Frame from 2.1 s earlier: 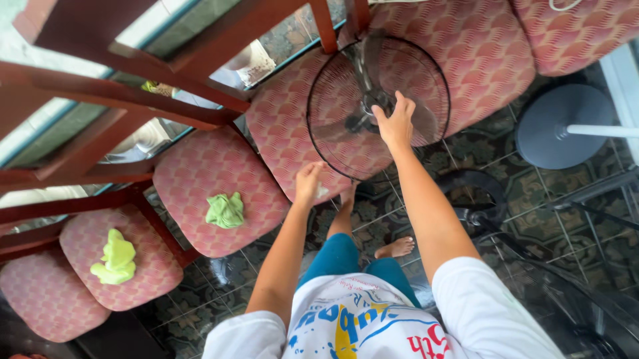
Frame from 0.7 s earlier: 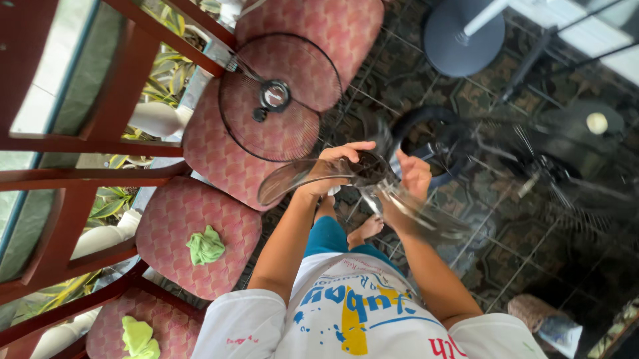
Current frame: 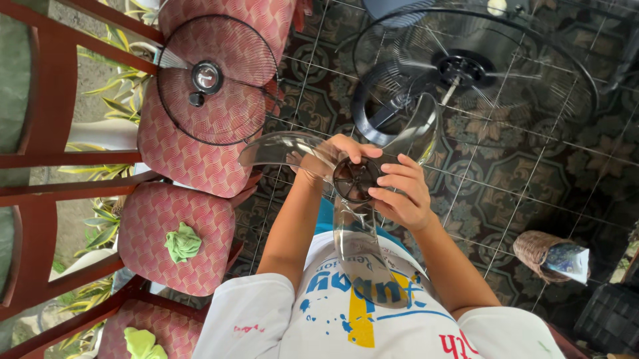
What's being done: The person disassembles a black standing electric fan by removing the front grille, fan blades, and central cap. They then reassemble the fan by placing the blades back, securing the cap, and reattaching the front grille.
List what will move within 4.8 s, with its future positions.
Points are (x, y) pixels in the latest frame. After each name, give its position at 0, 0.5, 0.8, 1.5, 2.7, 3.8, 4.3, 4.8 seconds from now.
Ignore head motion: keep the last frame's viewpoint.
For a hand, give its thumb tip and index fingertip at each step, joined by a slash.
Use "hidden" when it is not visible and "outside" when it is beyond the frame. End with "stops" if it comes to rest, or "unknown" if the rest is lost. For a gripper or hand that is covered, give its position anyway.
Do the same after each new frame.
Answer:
translucent three-blade fan propeller: (357, 179) (380, 171) (383, 168) (403, 187) (409, 161) (398, 167) (420, 177) (453, 206)
crumpled white tissue: (304, 174) (352, 185) (355, 182) (364, 190) hidden hidden hidden (372, 163)
left hand: (337, 172)/(352, 160) (359, 169)/(375, 146) (362, 147)/(384, 147) (382, 178)/(412, 140) (384, 134)/(410, 130) (384, 139)/(408, 143) (406, 152)/(417, 147) (410, 145)/(406, 158)
right hand: (364, 192)/(375, 191) (379, 184)/(389, 163) (388, 189)/(394, 167) (415, 194)/(427, 198) (411, 188)/(431, 167) (401, 198)/(435, 162) (419, 203)/(443, 158) (479, 222)/(473, 196)

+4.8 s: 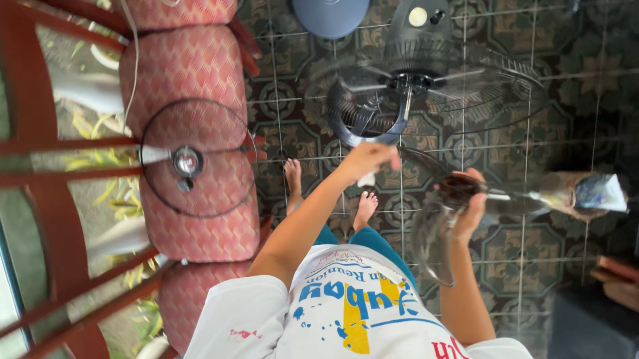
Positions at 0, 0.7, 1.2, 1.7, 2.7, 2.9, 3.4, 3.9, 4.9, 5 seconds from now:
translucent three-blade fan propeller: (456, 191) (432, 216) (425, 199) (428, 186) (423, 224) (423, 219) (422, 184) (405, 162) (395, 149) (394, 148)
crumpled white tissue: (366, 179) (389, 151) (372, 159) (368, 165) (372, 166) (365, 174) (260, 156) (335, 88) hidden hidden
left hand: (394, 151)/(396, 162) (410, 123)/(419, 126) (391, 131)/(400, 133) (387, 141)/(396, 144) (389, 153)/(395, 157) (380, 163)/(385, 166) (289, 140)/(291, 141) (373, 56)/(372, 28) (392, 90)/(393, 53) (393, 88)/(394, 51)
right hand: (485, 198)/(472, 174) (451, 225)/(456, 207) (434, 205)/(452, 191) (405, 196)/(447, 186) (405, 218)/(449, 233) (402, 219)/(445, 232) (399, 191)/(438, 186) (386, 172)/(419, 160) (376, 155)/(408, 143) (376, 156)/(406, 145)

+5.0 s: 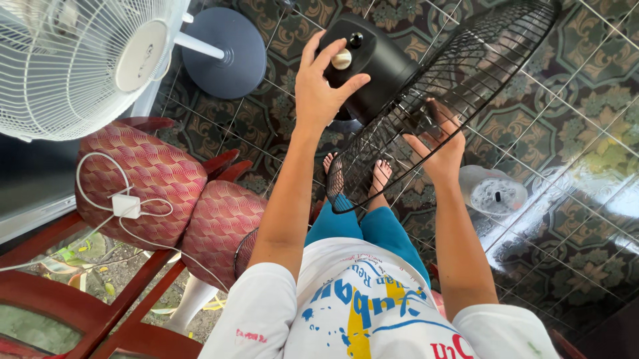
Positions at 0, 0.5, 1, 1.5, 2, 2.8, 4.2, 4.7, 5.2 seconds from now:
translucent three-blade fan propeller: (417, 117) (416, 113) (385, 97) (371, 93) (376, 94) (373, 87) (411, 78) stops
round black blade cap: hidden hidden hidden hidden hidden hidden (246, 296) (247, 291) (261, 304)
crumpled white tissue: hidden hidden (315, 108) (307, 123) (312, 119) (319, 116) hidden hidden hidden
left hand: (368, 78)/(343, 41) (369, 77)/(343, 37) (349, 67)/(325, 23) (337, 80)/(305, 38) (344, 77)/(314, 34) (350, 74)/(322, 30) (251, 318)/(253, 316) (254, 293)/(241, 298) (264, 306)/(248, 306)
right hand: (405, 138)/(428, 104) (402, 136)/(433, 100) (398, 129)/(428, 91) (392, 129)/(417, 93) (399, 128)/(418, 96) (410, 105)/(405, 97) (312, 270)/(307, 259) (314, 283)/(310, 274) (283, 287)/(277, 270)

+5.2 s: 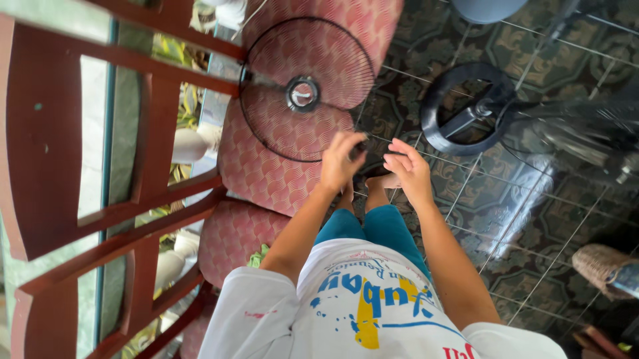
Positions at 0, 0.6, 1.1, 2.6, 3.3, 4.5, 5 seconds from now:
translucent three-blade fan propeller: (609, 158) (609, 158) (609, 158) (581, 164) (579, 164) (551, 161) (549, 162)
round black blade cap: (356, 150) (560, 213) (620, 215) (629, 190) (615, 188) (605, 184) (607, 187)
left hand: (361, 155)/(361, 137) (548, 191)/(559, 172) (580, 182)/(577, 175) (624, 165)/(638, 160) (622, 167)/(638, 162) (595, 182)/(571, 194) (586, 183)/(576, 183)
right hand: (391, 161)/(395, 143) (584, 228)/(576, 196) (621, 226)/outside (633, 194)/(636, 196) outside/(597, 191) (631, 189)/(592, 195) (628, 195)/(617, 189)

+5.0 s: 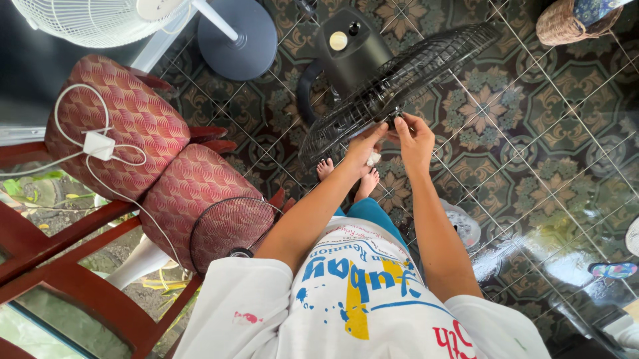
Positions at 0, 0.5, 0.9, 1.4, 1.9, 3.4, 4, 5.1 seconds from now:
translucent three-blade fan propeller: (384, 106) (385, 107) (384, 105) (385, 103) (387, 99) (386, 92) stops
round black blade cap: (392, 120) (394, 121) (394, 119) (392, 120) (418, 126) (427, 137) (427, 139) (419, 141)
crumpled white tissue: (373, 159) (370, 155) (371, 155) (372, 152) (374, 151) (368, 141) (368, 141) (374, 143)
left hand: (382, 127)/(384, 127) (374, 124)/(380, 123) (371, 122)/(370, 112) (377, 120)/(373, 114) (379, 116)/(386, 120) (375, 108)/(378, 106) (374, 108)/(376, 106) (381, 108)/(382, 105)
right hand: (400, 119)/(399, 116) (386, 130)/(403, 118) (387, 129)/(405, 117) (397, 123)/(402, 119) (407, 138)/(430, 118) (414, 154)/(470, 117) (414, 158)/(464, 123) (407, 157)/(449, 121)

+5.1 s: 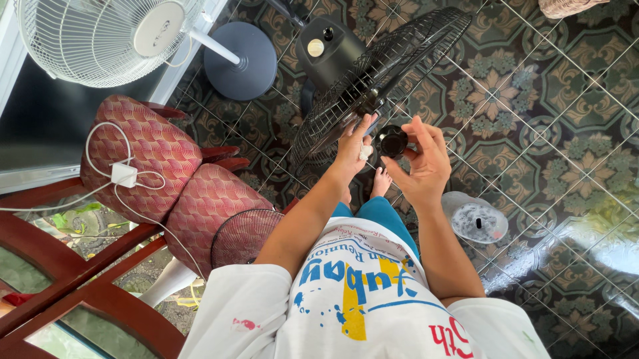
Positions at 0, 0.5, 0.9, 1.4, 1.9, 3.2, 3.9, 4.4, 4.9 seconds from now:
translucent three-blade fan propeller: (368, 102) (368, 103) (366, 103) (370, 104) (368, 103) (356, 104) stops
round black blade cap: (390, 142) (388, 143) (402, 135) (381, 120) (380, 116) (390, 146) (394, 159) (392, 160) (385, 160)
left hand: (365, 117)/(369, 115) (364, 118)/(369, 115) (361, 118)/(368, 115) (364, 116)/(367, 115) (365, 119)/(368, 118) (354, 122)/(363, 121) (353, 118)/(360, 115) (351, 121)/(357, 119) (350, 122)/(353, 115)
right hand: (384, 158)/(414, 118) (382, 159)/(405, 126) (397, 149)/(409, 117) (381, 130)/(389, 112) (380, 126)/(389, 113) (394, 155)/(393, 130) (403, 172)/(395, 144) (395, 175)/(399, 149) (382, 176)/(398, 151)

